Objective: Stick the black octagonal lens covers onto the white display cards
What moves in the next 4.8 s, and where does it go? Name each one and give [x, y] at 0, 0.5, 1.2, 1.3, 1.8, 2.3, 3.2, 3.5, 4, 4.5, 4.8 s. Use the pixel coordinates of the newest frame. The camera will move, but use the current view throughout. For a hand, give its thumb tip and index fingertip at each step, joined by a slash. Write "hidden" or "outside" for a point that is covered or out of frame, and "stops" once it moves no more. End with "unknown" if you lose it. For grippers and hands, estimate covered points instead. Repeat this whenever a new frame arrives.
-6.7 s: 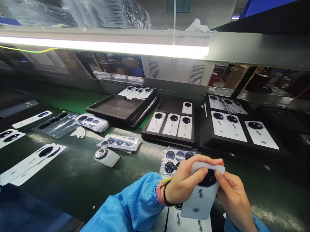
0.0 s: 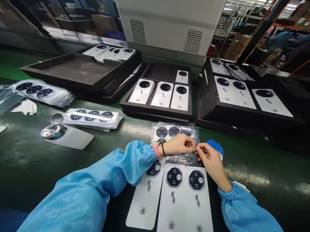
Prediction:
left hand: [192, 150]/[193, 152] [191, 147]/[192, 150] [191, 152]/[192, 155] [190, 153]/[191, 156] [190, 153]/[191, 156] [192, 155]/[190, 156] [192, 154]/[189, 156] [191, 153]/[188, 155] [192, 154]/[189, 156] [191, 153]/[189, 155] [192, 158]/[190, 156]
right hand: [195, 146]/[195, 150] [197, 147]/[196, 153] [194, 150]/[195, 157] [194, 151]/[195, 157] [192, 151]/[195, 158] [192, 151]/[193, 158] [190, 150]/[192, 159] [192, 151]/[193, 157] [191, 150]/[192, 158] [195, 150]/[196, 157] [194, 150]/[196, 158]

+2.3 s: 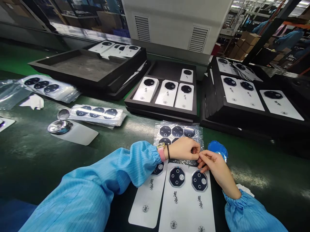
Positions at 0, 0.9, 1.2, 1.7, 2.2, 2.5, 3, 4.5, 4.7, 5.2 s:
left hand: [196, 156]/[194, 156] [195, 154]/[193, 156] [195, 153]/[192, 156] [196, 154]/[192, 157] [194, 153]/[193, 155] [195, 158]/[194, 156] [194, 157]/[195, 155] [196, 148]/[196, 150] stops
right hand: [197, 152]/[198, 159] [195, 151]/[196, 159] [197, 151]/[197, 158] [196, 150]/[196, 158] [200, 151]/[200, 158] [199, 151]/[201, 159] [200, 151]/[200, 158] [201, 145]/[200, 151] [202, 147]/[200, 152] [202, 146]/[201, 148]

